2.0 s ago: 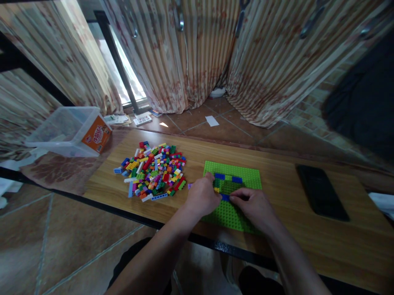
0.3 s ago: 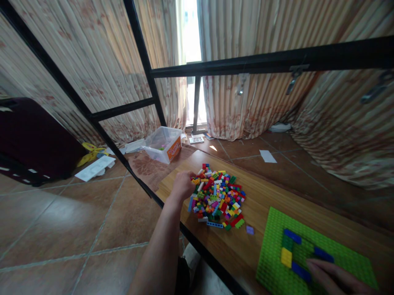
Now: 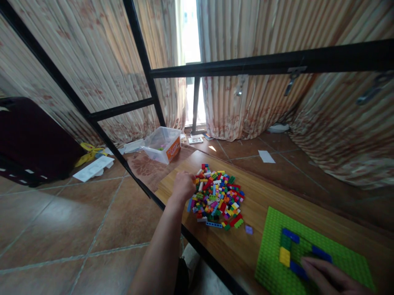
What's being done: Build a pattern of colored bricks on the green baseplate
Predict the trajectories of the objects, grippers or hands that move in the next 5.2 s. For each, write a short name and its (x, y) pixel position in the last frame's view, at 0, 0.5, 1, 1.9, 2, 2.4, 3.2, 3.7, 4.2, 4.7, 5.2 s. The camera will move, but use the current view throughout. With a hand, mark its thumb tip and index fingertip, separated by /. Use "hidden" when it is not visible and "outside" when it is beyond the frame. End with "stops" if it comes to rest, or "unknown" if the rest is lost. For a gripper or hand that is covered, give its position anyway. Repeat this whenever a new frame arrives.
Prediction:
long yellow brick: hidden hidden (312, 261) (321, 279) (320, 279) (319, 279) (317, 277) (323, 281) (323, 281) (319, 280) (316, 278)
left hand: (193, 185)/(196, 181) (232, 188)/(231, 188) (314, 255)/(304, 270) (304, 261)/(315, 263) (306, 265)/(317, 267) (306, 267)/(319, 261) (305, 268)/(321, 262) (306, 264)/(321, 262) (293, 245)/(311, 245) (299, 267)/(321, 263) (296, 266)/(317, 268)

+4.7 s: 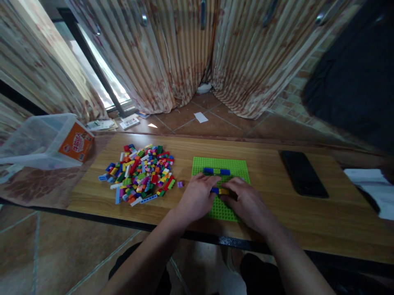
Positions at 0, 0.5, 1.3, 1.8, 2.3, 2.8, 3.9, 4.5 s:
left hand: (212, 192)/(223, 181) (212, 192)/(222, 185) (219, 195)/(223, 185) (223, 194)/(224, 190) (223, 192)/(224, 192) (223, 192)/(224, 193) (215, 188)/(225, 180) (217, 184)/(223, 177)
right hand: (223, 195)/(219, 190) (223, 194)/(219, 194) (229, 193)/(224, 188) (243, 184)/(239, 180) (234, 188)/(234, 192) (230, 188)/(233, 194) (249, 173)/(246, 184) (255, 175)/(251, 176)

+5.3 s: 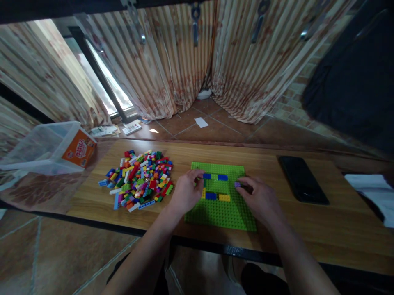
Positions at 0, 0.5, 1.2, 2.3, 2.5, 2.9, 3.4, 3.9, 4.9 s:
square purple brick: (237, 185) (232, 185) (193, 195) (167, 194) (166, 194) (168, 194) (167, 195) (172, 191) (171, 191)
small magenta brick: hidden hidden hidden hidden hidden hidden hidden (144, 186) (155, 180)
left hand: (200, 181)/(207, 176) (197, 179)/(203, 173) (174, 194)/(179, 194) (129, 195)/(139, 188) (135, 195)/(145, 186) (140, 193)/(150, 185) (141, 193)/(144, 189) (142, 189)/(144, 188) (156, 185)/(155, 184)
right hand: (238, 186)/(236, 182) (233, 185)/(232, 183) (195, 197)/(193, 196) (173, 200)/(172, 197) (173, 200)/(172, 198) (174, 199)/(173, 199) (175, 199)/(173, 197) (169, 200)/(166, 204) (174, 196)/(170, 189)

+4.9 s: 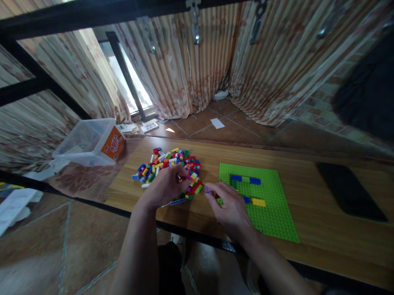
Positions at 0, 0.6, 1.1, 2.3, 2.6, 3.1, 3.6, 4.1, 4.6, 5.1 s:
small magenta brick: (188, 177) (228, 184) (240, 185) (251, 198) stops
left hand: (190, 182)/(188, 181) (231, 187)/(232, 185) (250, 191)/(248, 190) (238, 188)/(239, 194) (238, 190)/(240, 195) (238, 192)/(240, 196) (238, 190)/(239, 191) (249, 197)/(252, 198) (250, 199)/(251, 202) (256, 203)/(253, 196)
right hand: (208, 194)/(203, 187) (232, 186)/(222, 182) (248, 193)/(238, 185) (252, 201)/(248, 197) (251, 200)/(247, 197) (251, 201)/(248, 198) (253, 205)/(248, 193) (269, 200)/(266, 205) (265, 200)/(261, 206) (265, 198)/(262, 205)

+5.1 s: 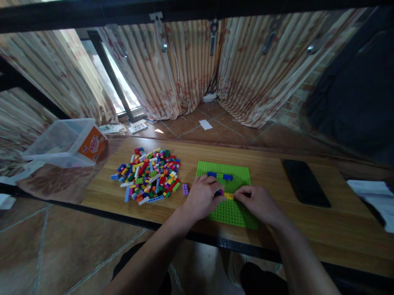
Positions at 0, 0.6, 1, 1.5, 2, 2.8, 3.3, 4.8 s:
left hand: (226, 198)/(225, 192) (195, 162)/(201, 161) (196, 164)/(203, 160) (201, 168)/(206, 160) (200, 169)/(206, 161) (201, 170)/(207, 162) (187, 159)/(192, 153) (153, 161)/(155, 155)
right hand: (235, 194)/(234, 200) (253, 168)/(250, 170) (258, 165)/(240, 164) (257, 170)/(239, 161) (251, 172)/(239, 160) (249, 173)/(238, 160) (233, 174)/(237, 161) (176, 188)/(176, 182)

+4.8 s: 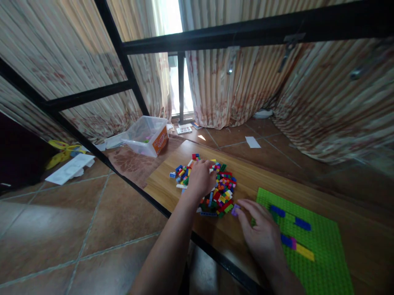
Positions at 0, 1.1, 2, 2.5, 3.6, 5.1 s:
dark green brick: hidden (288, 206) (244, 188) (263, 210) (308, 231) hidden
tiny purple brick: hidden (290, 211) (245, 209) hidden (245, 207) (245, 207)
left hand: (214, 171)/(215, 165) (297, 214)/(290, 200) (246, 188)/(242, 178) (264, 205)/(261, 195) (297, 229)/(309, 219) (306, 234)/(304, 241)
right hand: (238, 210)/(236, 202) (292, 219)/(285, 207) (247, 212)/(242, 211) (261, 216)/(259, 203) (309, 237)/(305, 223) (314, 232)/(304, 234)

